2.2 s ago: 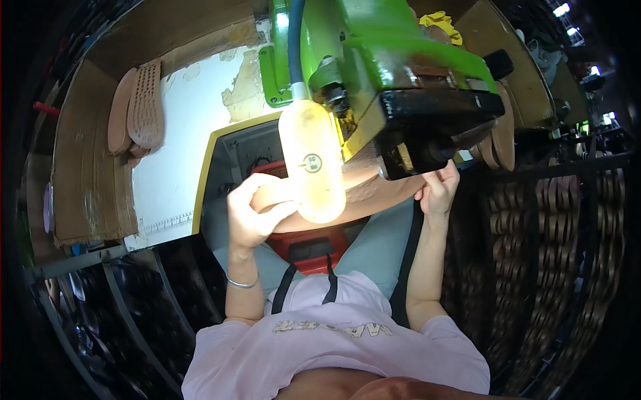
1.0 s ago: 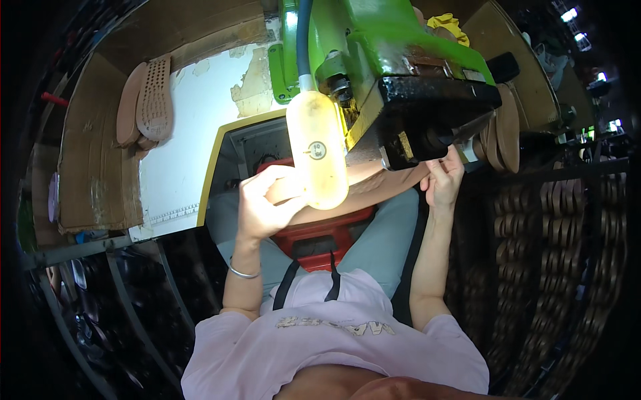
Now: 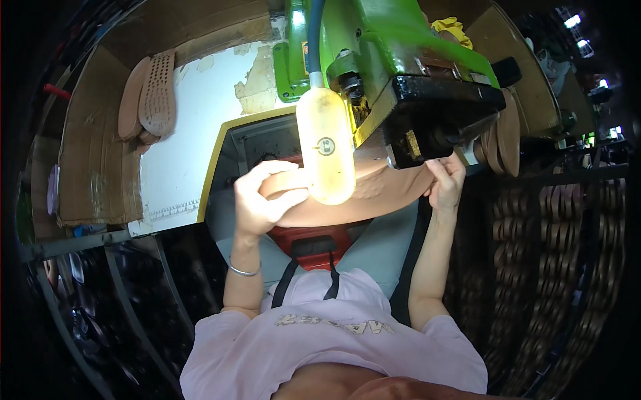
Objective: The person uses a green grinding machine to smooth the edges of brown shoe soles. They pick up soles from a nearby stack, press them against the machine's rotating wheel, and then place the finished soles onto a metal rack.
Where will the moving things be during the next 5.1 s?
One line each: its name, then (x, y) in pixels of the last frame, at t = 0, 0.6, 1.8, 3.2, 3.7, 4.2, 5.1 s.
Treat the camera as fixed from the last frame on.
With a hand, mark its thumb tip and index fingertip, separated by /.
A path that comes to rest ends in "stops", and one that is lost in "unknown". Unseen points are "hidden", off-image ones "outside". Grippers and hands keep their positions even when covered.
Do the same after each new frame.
brown shoe sole: (351, 190) (324, 209) hidden hidden hidden hidden hidden
brown shoe sole: (130, 98) (130, 98) (122, 101) (368, 231) (380, 239) (394, 234) (389, 192)
left hand: (302, 192)/(292, 172) (267, 232)/(259, 228) (163, 107)/(132, 107) (368, 190)/(370, 178) (367, 191)/(362, 184) (379, 200)/(384, 193) (342, 197)/(332, 178)
right hand: (430, 157)/(428, 152) (397, 176)/(400, 163) (431, 134)/(448, 121) (360, 268)/(361, 247) (373, 286)/(376, 262) (370, 291)/(376, 263) (454, 191)/(458, 178)

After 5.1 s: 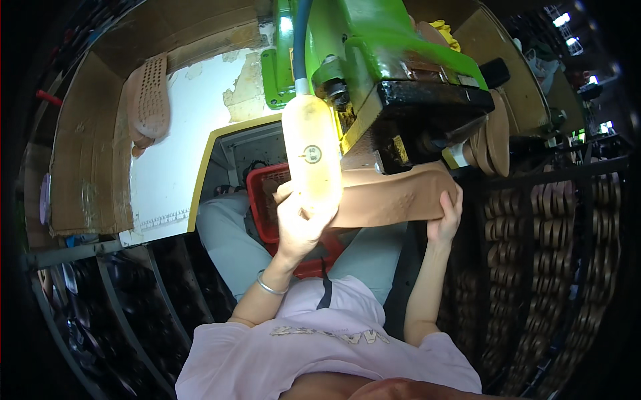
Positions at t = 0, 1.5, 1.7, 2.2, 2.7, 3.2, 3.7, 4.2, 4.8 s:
brown shoe sole: (379, 197) (377, 217) (380, 198) (287, 214) (319, 229) (326, 220) (330, 238) (509, 120) (483, 118)
left hand: (332, 203)/(321, 185) (334, 211)/(326, 187) (330, 196)/(325, 178) (214, 221)/(209, 210) (313, 280)/(307, 268) (333, 210)/(328, 189) (303, 221)/(292, 202) (144, 103)/(124, 102) (149, 112)/(130, 103)
right hand: (445, 194)/(449, 180) (429, 234)/(431, 220) (447, 179)/(446, 165) (354, 193)/(359, 167) (320, 196)/(349, 174) (368, 189)/(384, 183) (326, 204)/(347, 180) (510, 177)/(519, 166) (538, 120)/(539, 119)

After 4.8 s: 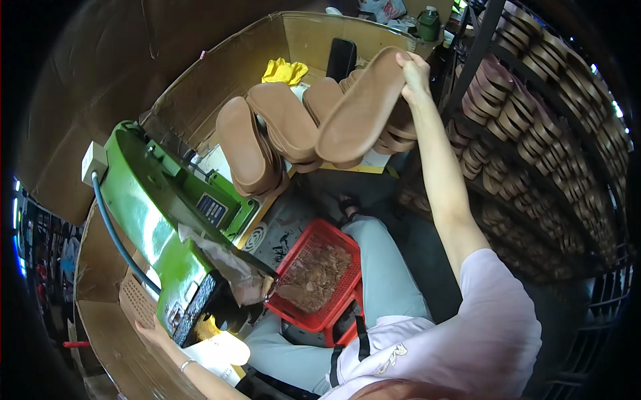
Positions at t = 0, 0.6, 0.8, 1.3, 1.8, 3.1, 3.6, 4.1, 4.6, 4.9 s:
brown shoe sole: (363, 105) (336, 108) (337, 115) stops
brown shoe sole: (139, 303) (144, 326) (221, 357) (354, 341) (351, 339) (296, 333) (294, 331) (296, 328) (302, 326) (352, 344)
left hand: (150, 314)/(132, 318) (160, 349)/(155, 342) (233, 374)/(225, 354) (344, 345)/(335, 322) (296, 322)/(306, 311) (253, 335)/(255, 328) (251, 327)/(251, 321) (251, 321)/(250, 317) (262, 319)/(261, 308) (266, 333)/(263, 318)
right hand: (403, 53)/(404, 49) (346, 130)/(355, 119) (342, 168)/(353, 156) (351, 333)/(342, 313) (349, 346)/(348, 340) (382, 277)/(388, 275) (381, 273)/(385, 267) (383, 271)/(387, 271) (360, 302)/(359, 286) (359, 332)/(349, 322)

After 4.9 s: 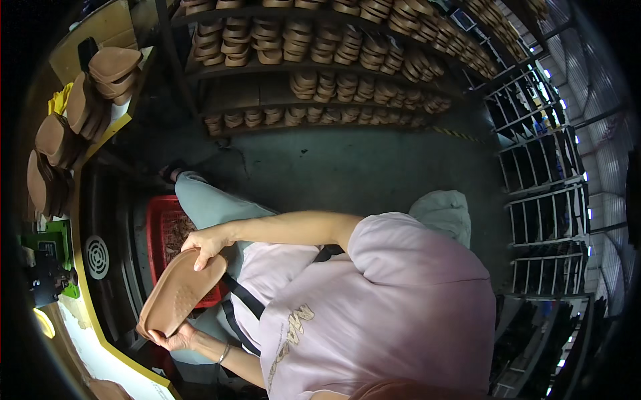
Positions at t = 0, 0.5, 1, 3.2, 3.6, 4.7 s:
brown shoe sole: (180, 293) (188, 281) (181, 230) (119, 221) (141, 195) (168, 173)
left hand: (151, 332)/(144, 321) (153, 317)/(151, 307) (145, 252)/(151, 245) (96, 232)/(99, 230) (124, 205)/(114, 205) (161, 188)/(147, 178)
right hand: (197, 276)/(185, 272) (199, 259)/(190, 255) (243, 164)/(236, 168) (411, 65)/(416, 77) (401, 67)/(406, 72) (392, 69)/(392, 70)

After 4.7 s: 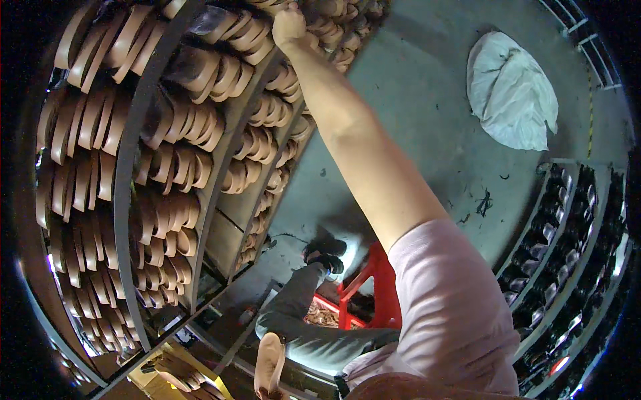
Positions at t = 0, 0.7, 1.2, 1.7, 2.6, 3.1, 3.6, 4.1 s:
brown shoe sole: (269, 367) (290, 374) (315, 389) outside outside outside outside outside
left hand: (278, 384)/(265, 384) (282, 392)/(278, 388) outside outside outside outside outside outside
right hand: (277, 17)/(279, 15) (278, 38)/(280, 33) (312, 372)/(297, 362) outside/(337, 393) outside outside outside outside

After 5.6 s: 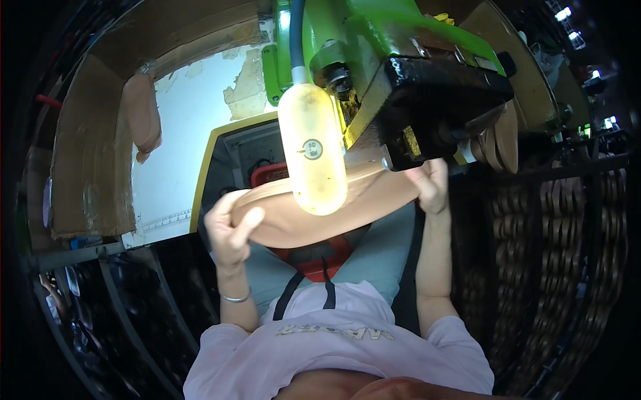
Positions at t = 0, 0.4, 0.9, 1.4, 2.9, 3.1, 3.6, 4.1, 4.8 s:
brown shoe sole: (325, 207) (307, 225) (341, 227) (326, 235) (491, 94) (491, 94) (491, 94) (491, 94) hidden
brown shoe sole: (142, 113) (142, 113) (142, 113) (142, 113) (291, 241) (320, 236) (354, 226) (351, 229) (379, 218)
left hand: (258, 211)/(254, 193) (254, 266)/(244, 261) (325, 256)/(312, 229) (306, 260)/(299, 246) (273, 284)/(263, 254) (301, 257)/(281, 208) (371, 220)/(367, 205) (353, 208)/(348, 192) (351, 211)/(341, 185)
right hand: (408, 164)/(405, 149) (342, 190)/(348, 173) (366, 188)/(375, 177) (337, 187)/(346, 177) (355, 213)/(348, 201) (381, 241)/(379, 220) (355, 282)/(350, 258) (350, 286)/(347, 265) (425, 253)/(432, 236)

